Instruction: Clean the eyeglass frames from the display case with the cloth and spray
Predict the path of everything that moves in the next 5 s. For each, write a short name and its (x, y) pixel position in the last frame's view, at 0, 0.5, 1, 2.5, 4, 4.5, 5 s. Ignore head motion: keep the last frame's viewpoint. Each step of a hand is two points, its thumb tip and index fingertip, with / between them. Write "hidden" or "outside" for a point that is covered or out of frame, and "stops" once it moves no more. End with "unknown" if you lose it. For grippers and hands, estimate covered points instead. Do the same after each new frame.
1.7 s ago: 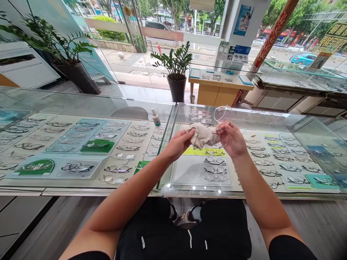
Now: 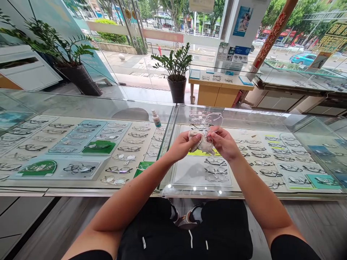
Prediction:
clear-framed eyeglasses: (211, 127) (205, 143) (204, 144) (213, 146) (214, 52) (215, 68) (218, 68)
white cleaning cloth: (202, 141) (196, 133) (194, 135) (165, 142) hidden hidden hidden
left hand: (203, 135)/(198, 145) (195, 128)/(194, 139) (202, 138)/(197, 139) (207, 148)/(203, 125) (194, 68)/(157, 48) (202, 84)/(172, 55) (204, 84)/(184, 49)
right hand: (212, 134)/(211, 136) (205, 141)/(207, 144) (202, 144)/(204, 146) (210, 143)/(213, 147) (244, 98)/(272, 37) (233, 92)/(249, 57) (230, 90)/(249, 55)

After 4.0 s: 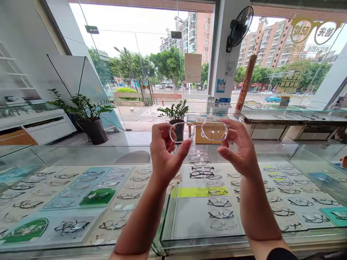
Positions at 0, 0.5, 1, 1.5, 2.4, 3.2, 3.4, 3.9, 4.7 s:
clear-framed eyeglasses: (198, 131) (201, 132) (204, 130) (205, 131) stops
left hand: (191, 140)/(175, 132) (196, 141)/(180, 130) (197, 139)/(186, 125) (199, 139)/(187, 126) (201, 141)/(188, 129) stops
right hand: (216, 148)/(221, 123) (214, 142)/(218, 125) (213, 140)/(219, 122) (214, 139)/(221, 124) (212, 140)/(220, 129) stops

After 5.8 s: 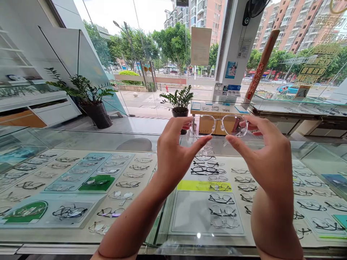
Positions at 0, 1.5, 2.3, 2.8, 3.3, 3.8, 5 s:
left hand: (211, 136)/(195, 121) (212, 136)/(195, 122) (212, 136)/(195, 123) (211, 137)/(195, 125) (212, 137)/(196, 122) (212, 136)/(195, 123) (210, 136)/(188, 116)
right hand: (227, 136)/(240, 117) (226, 135)/(236, 119) (226, 136)/(236, 119) (227, 135)/(238, 117) (225, 135)/(235, 119) (225, 135)/(233, 121) (254, 119)/(243, 117)

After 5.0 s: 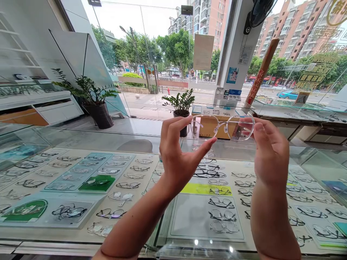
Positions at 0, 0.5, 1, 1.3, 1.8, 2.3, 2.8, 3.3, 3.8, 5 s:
clear-framed eyeglasses: (223, 127) (226, 130) (225, 138) (221, 139) (218, 142) (215, 129) (213, 127) (215, 145) hidden hidden
left hand: (213, 138)/(194, 119) (217, 141)/(200, 121) (217, 144)/(209, 123) (217, 148)/(215, 127) (218, 153)/(212, 124) (218, 143)/(218, 149) (216, 138)/(214, 142) (208, 146)/(207, 149) (208, 179)/(209, 181) (207, 175)/(210, 178)
right hand: (255, 124)/(244, 121) (255, 126)/(237, 118) (245, 130)/(241, 126) (227, 141)/(224, 143) (224, 146)/(223, 150) (223, 136)/(221, 138) (217, 141)/(211, 137) (228, 145)/(226, 151) (236, 148)/(231, 156) (228, 150)/(226, 155)

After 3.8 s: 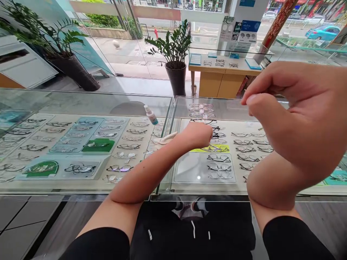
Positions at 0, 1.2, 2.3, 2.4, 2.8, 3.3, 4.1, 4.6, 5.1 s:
black-framed eyeglasses: (214, 134) (214, 134) (211, 130) (211, 130) (213, 129) (210, 86) (226, 77) (227, 71) (212, 54)
left hand: (205, 141)/(206, 144) (204, 138)/(206, 140) (202, 131)/(204, 133) (202, 132)/(203, 134) (203, 132)/(204, 134) (207, 92)/(202, 96) (220, 93)/(212, 94) (224, 89)/(209, 92) (212, 79)/(202, 79)
right hand: (251, 101)/(243, 114) (236, 106)/(233, 114) (237, 96)/(228, 103) (237, 96)/(229, 103) (241, 89)/(234, 99) (265, 75)/(255, 89) (229, 99)/(227, 106) (236, 95)/(236, 102) (233, 86)/(235, 92)

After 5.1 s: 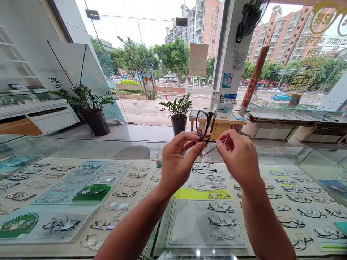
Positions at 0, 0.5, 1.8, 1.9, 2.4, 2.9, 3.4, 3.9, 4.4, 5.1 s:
black-framed eyeglasses: (205, 130) (207, 129) (211, 138) (214, 136) (221, 132) (221, 133) (221, 133) (219, 133) (210, 145) (205, 153)
small spray bottle: (158, 160) (158, 160) (158, 160) (158, 160) (158, 160) (159, 161) (176, 132) (181, 138) (178, 142) (188, 141)
left hand: (206, 143)/(201, 142) (207, 144)/(204, 143) (207, 144)/(208, 142) (202, 141)/(205, 137) (170, 149)/(162, 140) (168, 163)/(165, 156) (178, 131)/(172, 125) (185, 124)/(193, 129) (170, 120)/(181, 150) (193, 131)/(186, 154)
right hand: (219, 142)/(221, 145) (215, 150)/(206, 142) (204, 150)/(200, 142) (207, 148)/(203, 140) (213, 147)/(209, 138) (213, 147)/(209, 140) (213, 146)/(210, 140) (211, 146)/(208, 141) (205, 149)/(199, 154) (203, 154)/(194, 165)

